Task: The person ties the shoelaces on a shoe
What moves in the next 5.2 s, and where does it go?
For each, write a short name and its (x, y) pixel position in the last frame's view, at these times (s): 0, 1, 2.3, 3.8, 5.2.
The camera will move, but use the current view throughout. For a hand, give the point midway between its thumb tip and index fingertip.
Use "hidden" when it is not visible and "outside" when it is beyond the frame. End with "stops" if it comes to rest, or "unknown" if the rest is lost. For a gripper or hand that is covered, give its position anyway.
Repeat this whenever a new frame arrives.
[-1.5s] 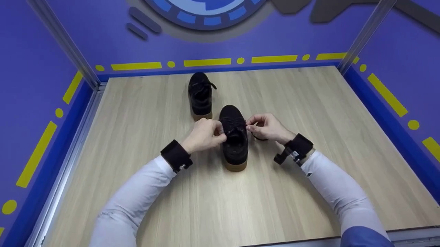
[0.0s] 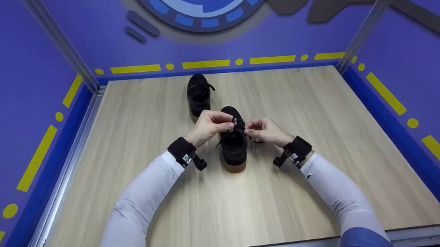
black shoelace: (238, 128) (238, 128) (241, 119) (234, 118) (236, 123)
right hand: (247, 135) (248, 134) (249, 109) (237, 114) (238, 122)

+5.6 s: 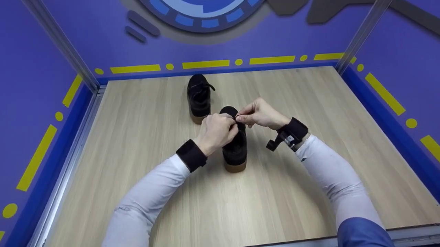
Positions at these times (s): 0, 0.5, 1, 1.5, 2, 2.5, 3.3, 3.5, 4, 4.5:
left hand: (236, 129) (239, 124) (231, 127) (228, 126) (225, 129) (220, 127) (213, 131) (212, 132) (218, 129) (228, 133)
right hand: (239, 122) (238, 120) (238, 121) (240, 122) (243, 122) (246, 130) (252, 133) (252, 135) (250, 133) (247, 131)

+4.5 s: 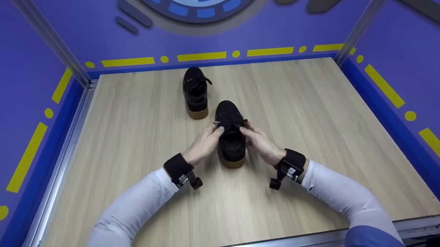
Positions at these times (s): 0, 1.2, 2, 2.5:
black sneaker with brown sole: (231, 134) (231, 115) (229, 96) (228, 90)
black shoelace: (230, 123) (231, 102) (229, 83) (228, 77)
left hand: (226, 128) (227, 106) (225, 89) (225, 83)
right hand: (245, 126) (240, 105) (237, 86) (239, 81)

